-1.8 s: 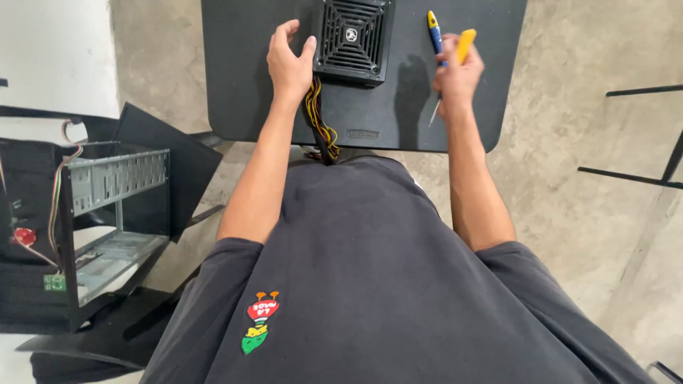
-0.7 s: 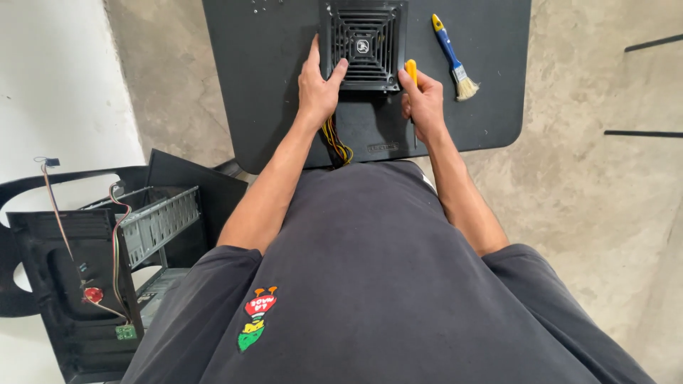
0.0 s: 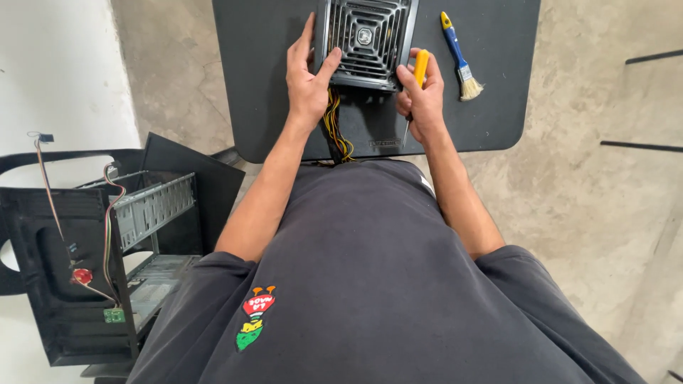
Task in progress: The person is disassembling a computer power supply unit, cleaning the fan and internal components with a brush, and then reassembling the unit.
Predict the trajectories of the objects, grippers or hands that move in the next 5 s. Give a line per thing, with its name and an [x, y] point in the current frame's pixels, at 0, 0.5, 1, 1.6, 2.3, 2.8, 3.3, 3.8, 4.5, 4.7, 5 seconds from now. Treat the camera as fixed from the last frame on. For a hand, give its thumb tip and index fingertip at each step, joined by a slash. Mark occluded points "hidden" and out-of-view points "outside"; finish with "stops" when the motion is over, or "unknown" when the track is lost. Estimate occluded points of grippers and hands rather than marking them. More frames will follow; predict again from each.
black power supply cover with grille: [365, 36] [333, 26] [305, 36] [307, 30] [281, 33] [229, 60] [198, 94] stops
yellow-handled screwdriver: [416, 91] [387, 79] [367, 80] [363, 84] [325, 88] [333, 2] outside outside outside outside outside
left hand: [337, 51]/[309, 17] [292, 78]/[275, 68] [341, 69]/[340, 80] [334, 70]/[328, 80] [316, 72]/[311, 106] [269, 93]/[277, 94] [240, 115]/[244, 112] stops
right hand: [400, 66]/[407, 57] [383, 40]/[391, 58] [352, 53]/[361, 38] [352, 57]/[360, 42] [322, 79]/[320, 72] [326, 9]/[323, 11] outside outside outside stops

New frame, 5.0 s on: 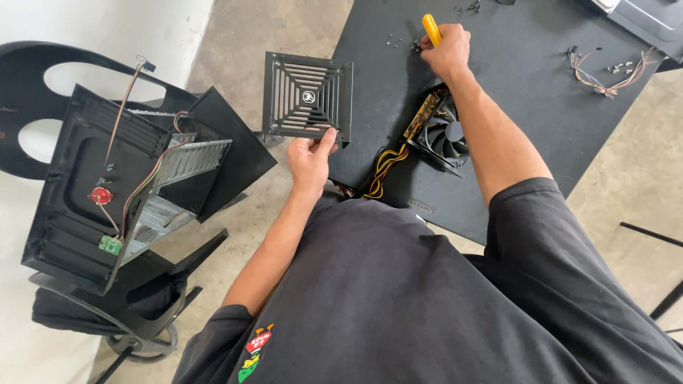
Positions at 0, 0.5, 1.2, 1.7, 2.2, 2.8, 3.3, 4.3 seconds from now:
black power supply cover with grille: [307, 97] [365, 84] [487, 173] [463, 156] [503, 214] [454, 206] [440, 219] [473, 217]
yellow-handled screwdriver: [434, 36] [479, 83] [461, 219] [487, 188] [561, 252] stops
blue and yellow paintbrush: [519, 169] [519, 169] [519, 169] [519, 169] [519, 169] [519, 169] [540, 184] [508, 281]
left hand: [332, 131]/[334, 129] [371, 130]/[366, 147] [452, 197]/[456, 201] [445, 191]/[445, 192] [482, 231]/[480, 227] [435, 196]/[450, 165] [422, 191]/[466, 187] [471, 187]/[507, 188]
right hand: [428, 53]/[424, 46] [452, 78]/[450, 82] [467, 197]/[464, 197] [482, 168]/[485, 166] [577, 228]/[539, 224] [544, 206]/[516, 206] [538, 188]/[548, 185] [504, 292]/[503, 288]

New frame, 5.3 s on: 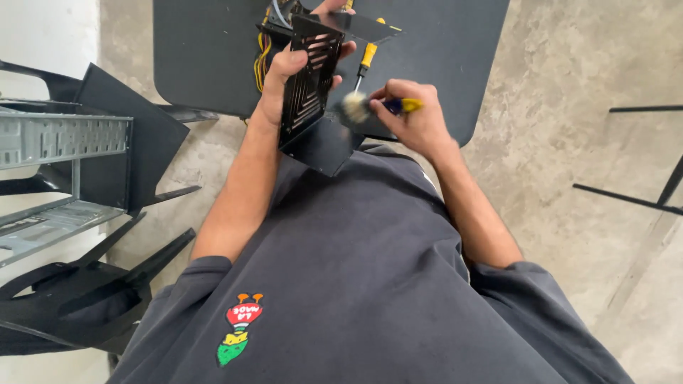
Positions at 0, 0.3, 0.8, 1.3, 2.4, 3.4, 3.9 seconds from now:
black power supply cover with grille: [320, 87] [338, 102] [350, 109] [352, 83] [349, 94] [354, 92] [351, 89]
blue and yellow paintbrush: [384, 106] [389, 116] [403, 138] [413, 125] [456, 71] [465, 67] [460, 64]
left hand: [306, 56]/[339, 2] [345, 82]/[378, 22] [358, 89]/[388, 27] [354, 44]/[381, 15] [333, 32]/[364, 64] [346, 34]/[382, 65] [345, 28]/[383, 85]
right hand: [373, 101]/[388, 112] [383, 114]/[398, 121] [386, 132]/[413, 144] [397, 122]/[424, 134] [437, 65]/[464, 72] [439, 66]/[462, 76] [438, 56]/[448, 69]

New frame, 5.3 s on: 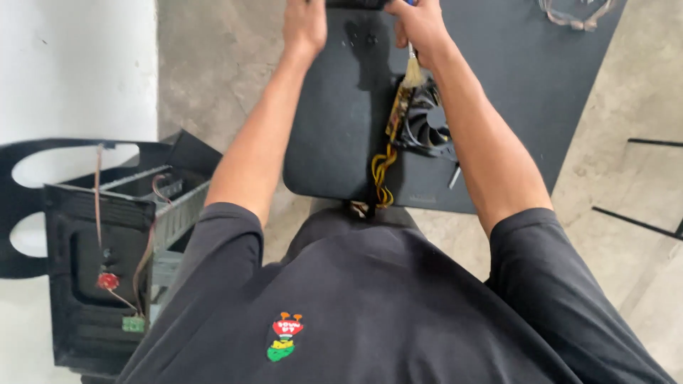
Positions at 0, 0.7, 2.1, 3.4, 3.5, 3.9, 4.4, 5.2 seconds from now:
blue and yellow paintbrush: [412, 45] [471, 102] [483, 168] [502, 145] [470, 155] [423, 192] [477, 138] [413, 176]
black cooling fan: [432, 119] [432, 119] [442, 131] [421, 118] [420, 128] [394, 128] [391, 124] [388, 124]
left hand: outside outside [417, 138]/[406, 135] [417, 128]/[421, 106] [407, 124]/[430, 129] [370, 126]/[406, 113] [363, 129]/[394, 115] [356, 122]/[382, 123]
right hand: [389, 7]/outside [462, 74]/[448, 74] [465, 160]/[472, 154] [509, 143]/[487, 137] [472, 145]/[456, 150] [420, 198]/[410, 196] [456, 132]/[453, 131] [415, 186]/[409, 184]

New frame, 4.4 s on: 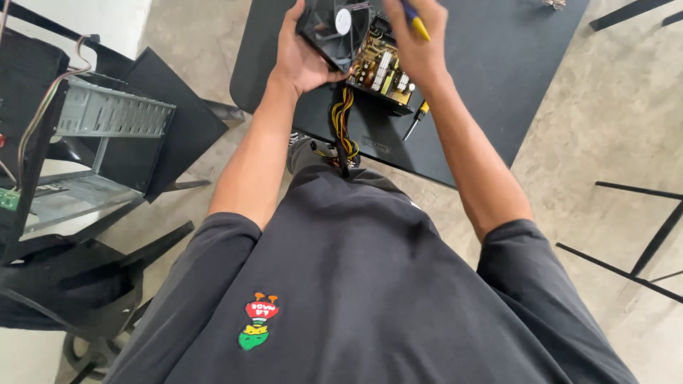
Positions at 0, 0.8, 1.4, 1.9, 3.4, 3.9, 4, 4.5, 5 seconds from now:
blue and yellow paintbrush: [411, 17] [342, 56] [365, 44] [357, 86] [384, 51] [403, 50] [406, 50] [423, 49] [395, 81]
black cooling fan: [337, 23] [334, 23] [325, 28] [325, 21] [319, 34] [328, 37] [326, 35] [337, 32] [365, 33]
left hand: [303, 10]/[345, 24] [300, 10]/[329, 24] [290, 14]/[335, 26] [288, 8]/[333, 16] [281, 28]/[329, 34] [290, 27]/[333, 39] [289, 27]/[319, 41] [323, 23]/[340, 39] [356, 34]/[361, 41]
right hand: outside/[387, 5] [342, 69]/[337, 68] [366, 43]/[355, 57] [349, 87]/[342, 92] [367, 45]/[359, 49] unknown

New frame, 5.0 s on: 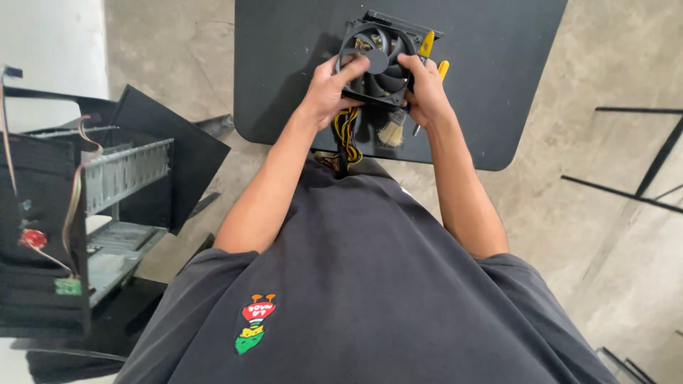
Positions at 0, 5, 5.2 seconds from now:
black cooling fan: [376, 62] [378, 76] [374, 72]
left hand: [365, 62]/[366, 60] [349, 75]/[323, 42] [336, 70]/[321, 45]

